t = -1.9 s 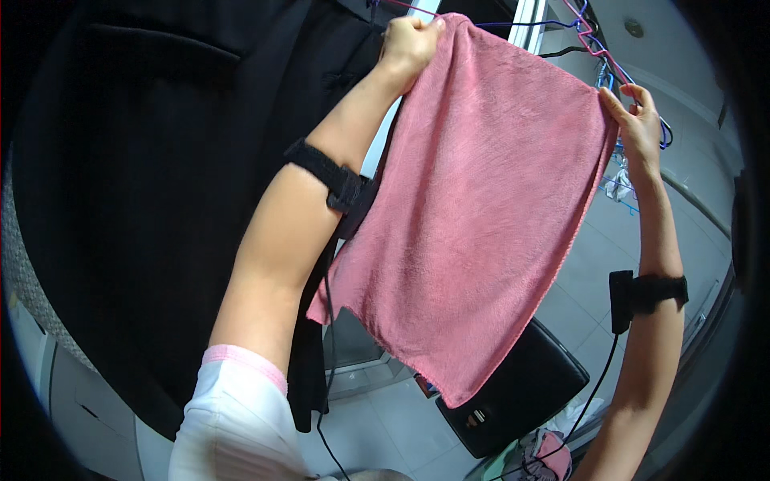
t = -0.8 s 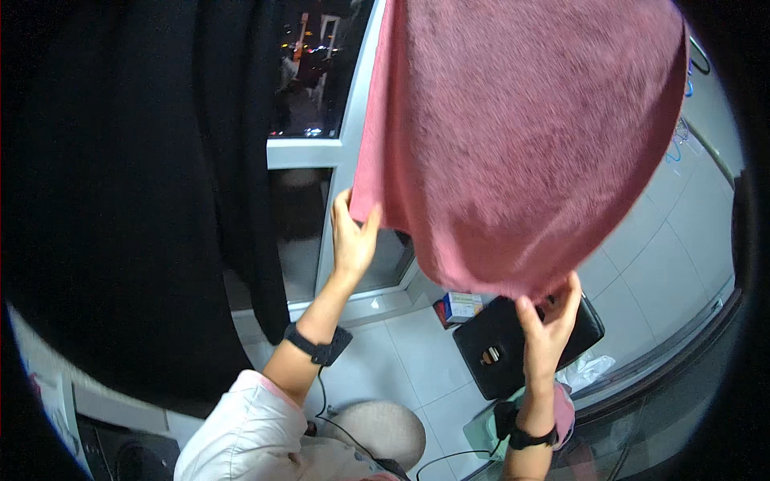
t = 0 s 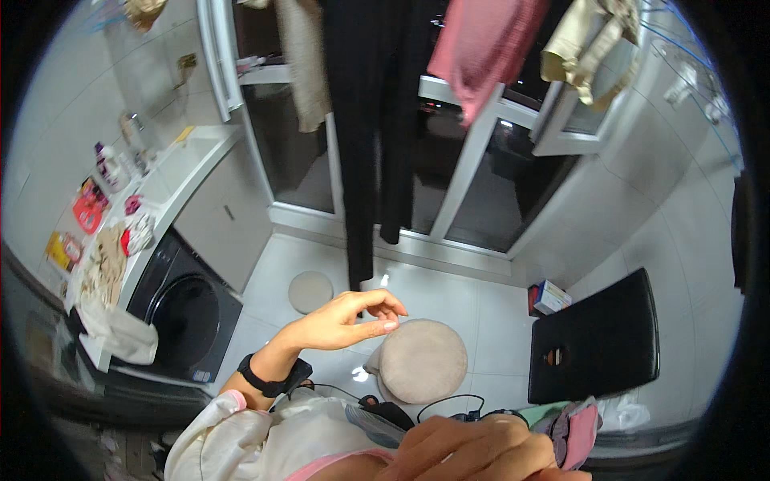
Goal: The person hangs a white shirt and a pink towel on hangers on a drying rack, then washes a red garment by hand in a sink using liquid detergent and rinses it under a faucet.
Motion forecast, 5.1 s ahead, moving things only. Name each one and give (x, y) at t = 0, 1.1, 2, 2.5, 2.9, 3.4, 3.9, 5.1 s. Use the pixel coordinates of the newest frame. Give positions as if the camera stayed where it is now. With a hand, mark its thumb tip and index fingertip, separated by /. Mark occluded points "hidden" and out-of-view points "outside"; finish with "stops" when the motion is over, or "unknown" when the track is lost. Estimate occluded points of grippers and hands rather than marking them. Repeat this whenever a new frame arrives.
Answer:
beige cloth: (108, 265) (108, 265) (108, 265) (108, 265) (108, 265) (118, 254) (98, 262) (65, 199)
right hand: (580, 455)/(455, 467) (74, 281)/(58, 337) (135, 157)/(112, 211) (130, 187)/(130, 201) (130, 225)/(130, 225) (141, 234)/(139, 235) (168, 202)/(168, 204) (109, 206)/(106, 207)

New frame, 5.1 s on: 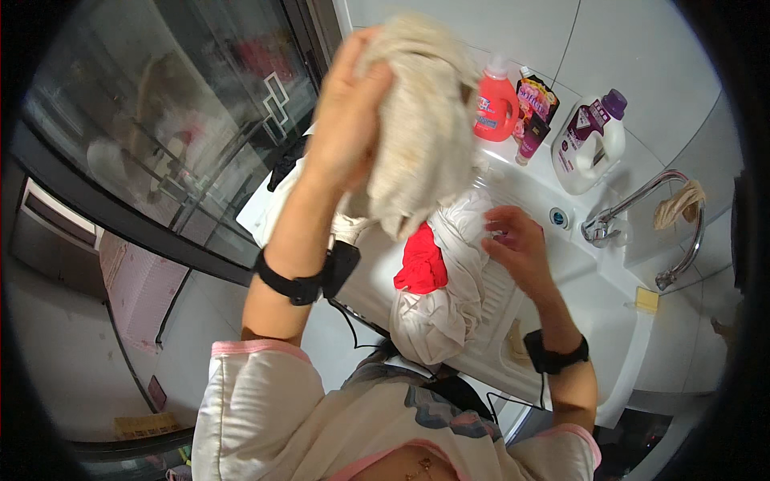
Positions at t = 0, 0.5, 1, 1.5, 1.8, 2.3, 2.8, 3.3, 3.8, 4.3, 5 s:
beige cloth: (419, 120) (541, 252) (580, 226) (552, 201) (493, 217) (505, 228) stops
red and grey underwear: (421, 262) (421, 262) (421, 255) (388, 218) (388, 217) (472, 226) (512, 241) (511, 236) (502, 241) (514, 267) (511, 275)
left hand: (399, 69)/(403, 39) (459, 232)/(458, 213) (416, 245)/(411, 229) (375, 210)/(387, 193) (374, 198)/(386, 185) (463, 193)/(483, 188) (489, 155)/(498, 152) (504, 163)/(512, 153) (478, 182)/(460, 146) (507, 241)/(509, 231) (493, 239)/(482, 250)
right hand: (490, 239)/(491, 222) (623, 252)/(596, 211) (665, 224)/(633, 180) (627, 182)/(590, 147) (517, 213)/(520, 208) (496, 233)/(491, 207) (544, 245)/(532, 237) (531, 241)/(552, 214) (546, 225)/(533, 218) (553, 220)/(538, 211) (557, 226)/(549, 217)

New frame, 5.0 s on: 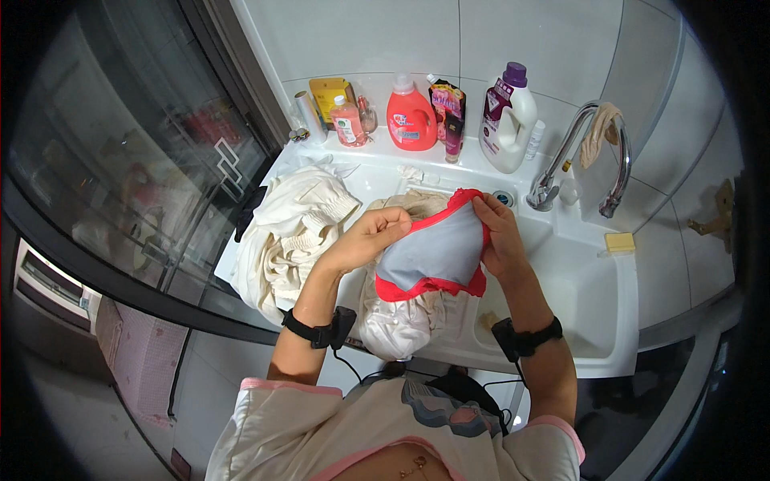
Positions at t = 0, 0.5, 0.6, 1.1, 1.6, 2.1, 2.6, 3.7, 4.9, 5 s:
red and grey underwear: (433, 250) (444, 250) (446, 254) (500, 269) (537, 260) (545, 243) (541, 238) (542, 244) (533, 256) (532, 254)
left hand: (410, 226)/(406, 238) (426, 221)/(424, 234) (431, 214)/(431, 226) (513, 226)/(513, 233) (527, 239)/(518, 240) (537, 237)/(538, 237) (527, 233)/(530, 240) (525, 238)/(531, 242) (539, 261)/(541, 268) (540, 261)/(542, 268)
right hand: (475, 199)/(466, 194) (479, 210)/(475, 204) (472, 226)/(479, 207) (538, 241)/(533, 242) (560, 234)/(559, 230) (551, 212)/(554, 194) (546, 212)/(550, 191) (549, 219)/(553, 199) (534, 251)/(535, 257) (537, 248)/(538, 253)

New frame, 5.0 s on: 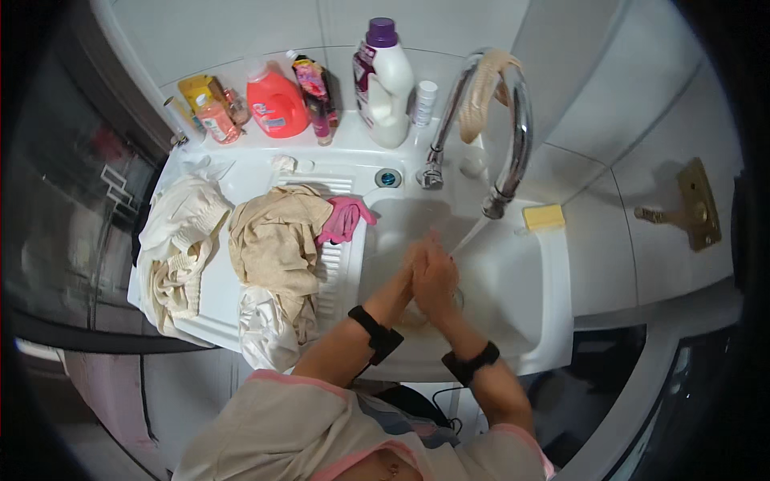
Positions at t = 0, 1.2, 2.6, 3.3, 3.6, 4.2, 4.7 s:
red and grey underwear: (433, 244) (452, 305) (425, 259) (462, 263) (445, 252) (446, 254) (456, 262)
left hand: (447, 250)/(452, 256) (464, 254)/(473, 262) (434, 249)/(447, 242) (448, 247)/(466, 245) (446, 255)/(461, 249) (432, 239)/(453, 235) (449, 252)/(468, 251)
right hand: (433, 242)/(437, 246) (457, 245)/(457, 257) (439, 250)/(448, 244) (462, 239)/(472, 230) (447, 239)/(453, 229) (441, 247)/(446, 245) (460, 237)/(466, 237)

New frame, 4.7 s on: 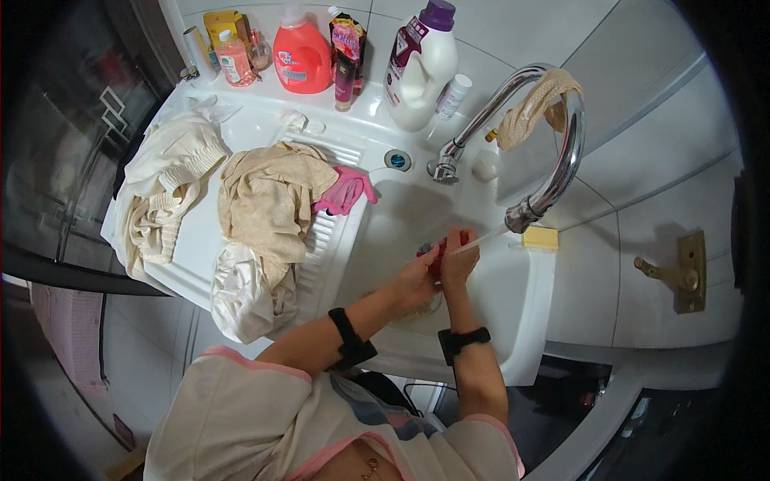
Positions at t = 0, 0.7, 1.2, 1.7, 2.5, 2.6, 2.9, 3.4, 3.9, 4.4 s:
red and grey underwear: (440, 256) (432, 245) (432, 260) (435, 263) (418, 272) (416, 267) (397, 256) (385, 259) (370, 259) (371, 260)
left hand: (436, 244)/(454, 247) (435, 228)/(448, 240) (421, 236)/(432, 247) (427, 235)/(437, 247) (424, 225)/(420, 254) (414, 225)/(413, 248) (378, 214)/(391, 227) (377, 214)/(386, 229) (371, 222)/(376, 233) (371, 227)/(377, 240)
right hand: (449, 232)/(455, 232) (445, 239)/(440, 251) (451, 213)/(439, 193) (470, 185)/(458, 175) (431, 241)/(423, 250) (425, 238)/(417, 246) (418, 234)/(428, 225) (408, 180)/(411, 185) (436, 19)/(472, 16) (441, 16)/(451, 12)

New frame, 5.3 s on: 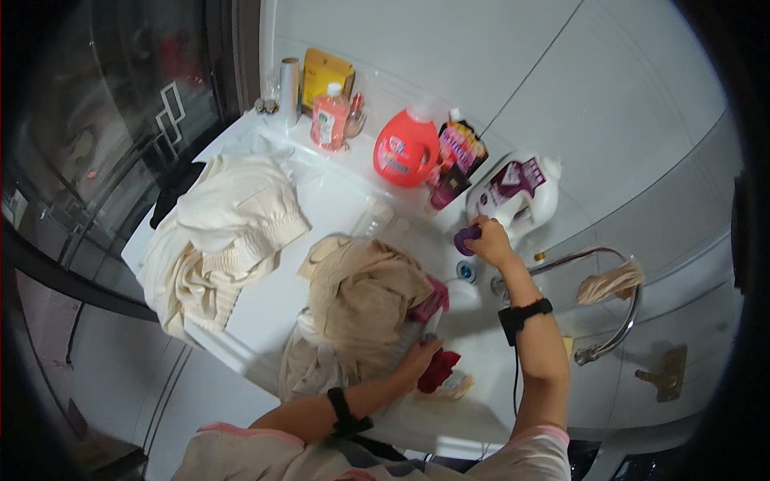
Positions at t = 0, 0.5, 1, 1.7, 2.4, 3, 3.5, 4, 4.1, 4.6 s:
red and grey underwear: (438, 368) (435, 360) (444, 362) (432, 355) (454, 346) (471, 368) (472, 373) stops
white detergent bottle with purple label: (514, 196) (514, 196) (513, 205) (539, 280) (505, 403) (509, 411) stops
purple bottle cap: (467, 240) (442, 255) stops
left hand: (441, 341)/(440, 349) (428, 330)/(433, 339) (444, 344)/(449, 344) (421, 320)/(439, 331) (460, 331)/(463, 329) (484, 358)/(485, 354) (486, 365)/(488, 364) stops
right hand: (468, 240)/(475, 225) (487, 233)/(511, 225) (516, 201)/(517, 204) (559, 288)/(563, 288) (514, 413)/(526, 404) (515, 419)/(525, 411) stops

